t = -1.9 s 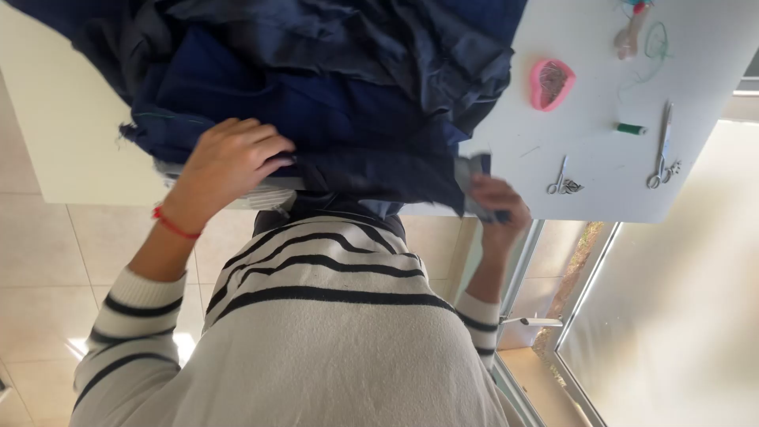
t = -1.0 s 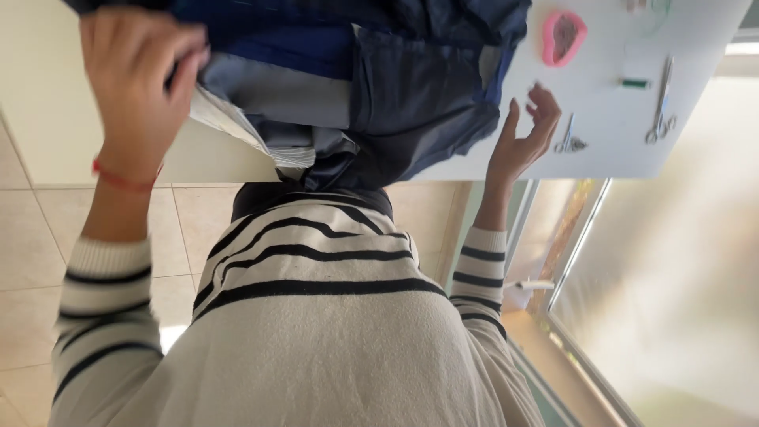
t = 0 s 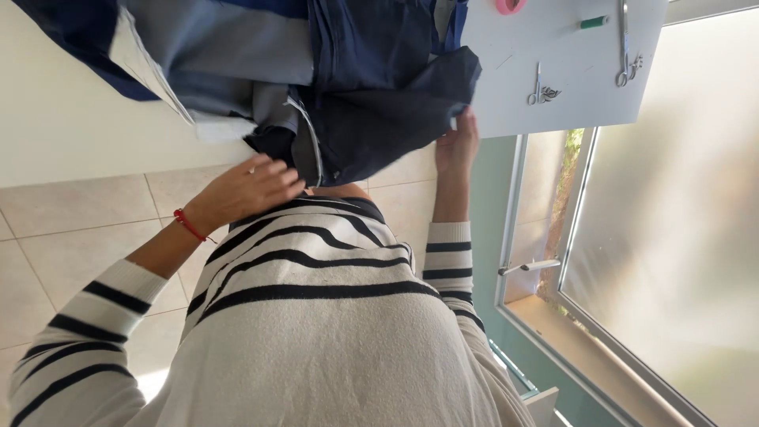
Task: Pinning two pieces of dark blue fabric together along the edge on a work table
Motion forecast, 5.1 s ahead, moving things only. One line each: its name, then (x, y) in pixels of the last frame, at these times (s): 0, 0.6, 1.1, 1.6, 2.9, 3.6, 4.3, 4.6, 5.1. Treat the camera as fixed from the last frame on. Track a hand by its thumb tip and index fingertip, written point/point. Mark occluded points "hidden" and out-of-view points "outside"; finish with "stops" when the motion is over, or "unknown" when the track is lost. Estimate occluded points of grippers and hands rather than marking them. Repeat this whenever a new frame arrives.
dark blue jacket with satin lining: (285, 65) (304, 108) (288, 121) (255, 91) outside outside outside outside outside
right hand: (469, 105)/(461, 103) (557, 47)/(536, 47) (456, 60)/(437, 78) (485, 34)/(480, 76) (419, 13)/(421, 0) outside outside outside outside

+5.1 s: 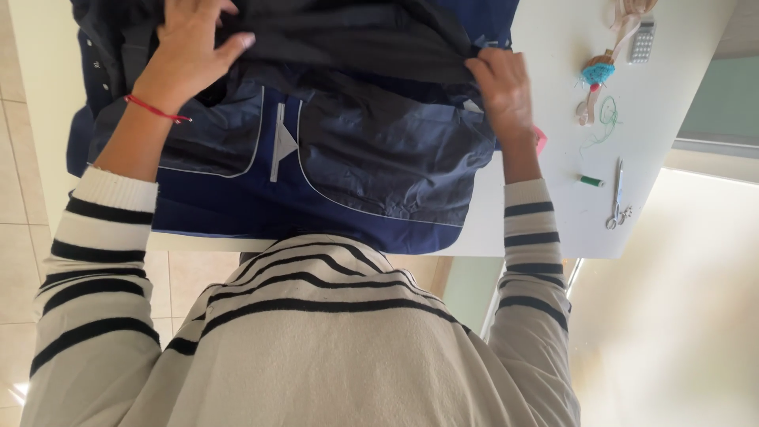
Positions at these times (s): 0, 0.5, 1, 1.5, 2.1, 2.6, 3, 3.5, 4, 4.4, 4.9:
dark blue jacket with satin lining: (296, 113) (291, 106) (288, 101) (292, 114) (282, 131) (271, 127) (291, 127) (346, 133) (354, 127) (353, 124) (360, 129)
left hand: (250, 37)/(234, 11) (210, 8)/outside (227, 34)/outside (296, 110)/(277, 91) (271, 143)/(274, 152) (265, 148)/(281, 140) (262, 131)/(268, 133) (201, 133)/(211, 128) (191, 129)/(193, 117) (176, 136)/(179, 129) (180, 131)/(189, 121)
right hand: (479, 58)/(472, 54) (304, 87)/(310, 61) (279, 81)/(277, 70) (287, 194)/(274, 187) (300, 154)/(303, 146) (296, 142)/(306, 140) (325, 164)/(336, 153) (488, 172)/(488, 171) (504, 147)/(504, 150) (525, 132)/(527, 135) (531, 152)/(535, 161)

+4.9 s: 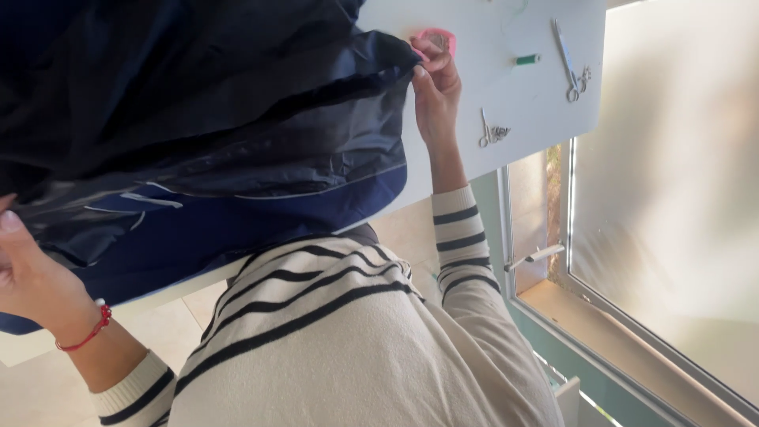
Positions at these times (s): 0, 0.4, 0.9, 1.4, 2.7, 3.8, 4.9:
dark blue jacket with satin lining: (202, 130) (196, 134) (171, 129) (147, 126) (148, 191) (229, 138) (227, 141)
left hand: (5, 217)/(17, 202) (12, 216)/(23, 205) (5, 213)/(5, 208) outside (118, 202)/(113, 204) (124, 189)/(115, 190) (118, 183)/(109, 183)
right hand: (417, 70)/(424, 79) (389, 39)/(395, 46) outside outside/(393, 14) (141, 201)/(146, 191) (439, 52)/(440, 45) (449, 55)/(456, 40)

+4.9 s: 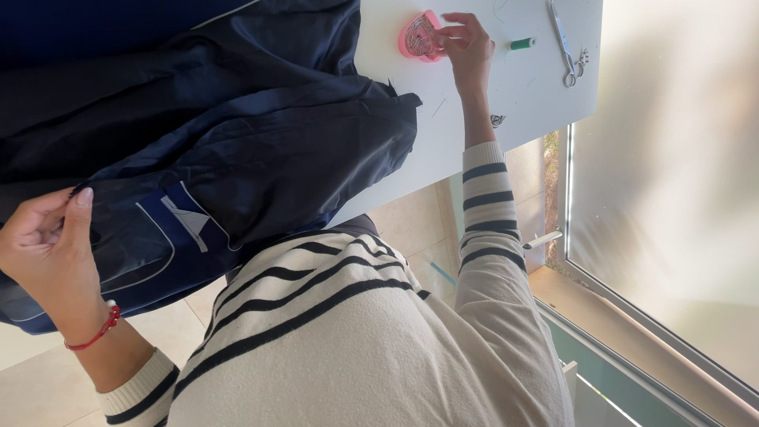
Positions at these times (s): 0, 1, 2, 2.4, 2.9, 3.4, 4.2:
dark blue jacket with satin lining: (202, 136) (116, 188) (134, 182) (128, 186) (121, 190) (124, 191) (132, 185)
sewing pin: hidden (89, 209) (104, 222) (96, 228) (77, 229) (63, 238) hidden
left hand: (85, 186)/(75, 187) (72, 205)/(66, 208) (79, 207)/(73, 212) (77, 205)/(35, 220) (57, 211)/(12, 211) (43, 219)/(2, 212) (133, 202)/(102, 204)
right hand: (437, 34)/(443, 18) (92, 227)/(104, 228) (106, 228)/(108, 219) (101, 234)/(110, 230) (113, 225)/(129, 211) (124, 194)/(138, 193) (141, 200)/(154, 196)

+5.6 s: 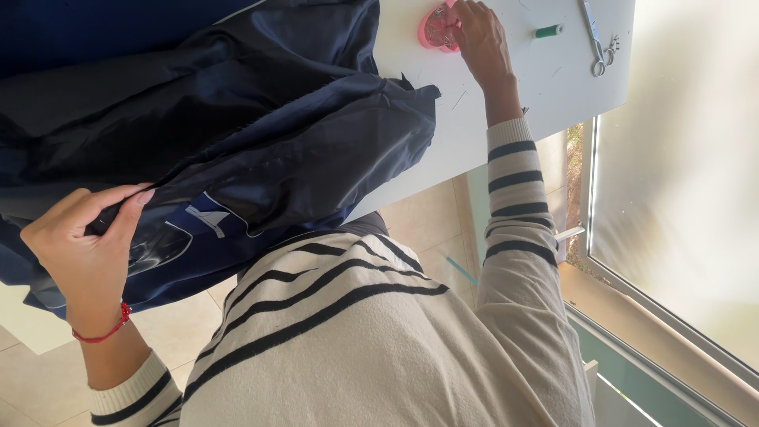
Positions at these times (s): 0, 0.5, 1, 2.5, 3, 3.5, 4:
dark blue jacket with satin lining: (213, 136) (210, 138) (208, 144) (170, 169) (178, 161) (184, 157) (186, 158)
sewing pin: hidden hidden (468, 23) (165, 210) (171, 208) stops
left hand: (147, 183)/(140, 182) (151, 183)/(140, 181) (152, 184)/(143, 183) (144, 201)/(144, 198) (148, 207)/(154, 204) (148, 197)/(154, 194) (151, 199)/(159, 197)
right hand: (454, 24)/(451, 6) (457, 18)/(455, 4) (464, 27)/(451, 12) (176, 211)/(171, 204) (174, 209)/(175, 205) (176, 207)/(175, 200) (179, 209)/(182, 201)

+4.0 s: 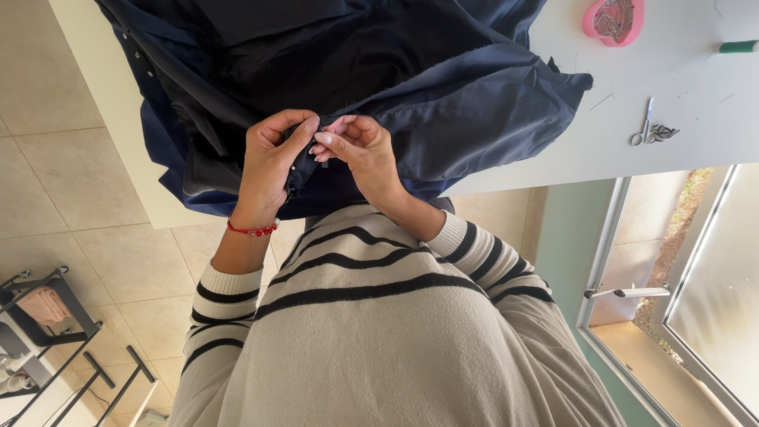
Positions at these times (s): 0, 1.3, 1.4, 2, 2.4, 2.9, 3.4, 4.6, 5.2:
dark blue jacket with satin lining: (344, 89) (334, 91) (335, 91) (343, 86) (385, 80) (388, 71) (383, 69) (383, 63) (334, 81)
sewing pin: (293, 166) (271, 168) (270, 167) hidden hidden hidden hidden hidden hidden
sewing pin: (317, 133) (301, 129) (301, 129) hidden hidden hidden hidden hidden hidden
sewing pin: hidden hidden hidden hidden hidden hidden hidden (625, 15) (579, 84)
left hand: (306, 118)/(311, 119) (299, 121)/(299, 119) (297, 121)/(297, 120) (383, 122)/(359, 115) (364, 109)/(356, 116) (354, 108)/(348, 115) (356, 109)/(349, 118) (358, 109)/(353, 114) (354, 106)/(359, 111)
right hand: (322, 134)/(325, 129) (366, 98)/(366, 77) (367, 98)/(367, 94) (379, 112)/(379, 116) (417, 85)/(415, 74) (589, 27)/(597, 26) (612, 15)/(608, 15) (627, 16)/(625, 15) (589, 81)/(591, 77)

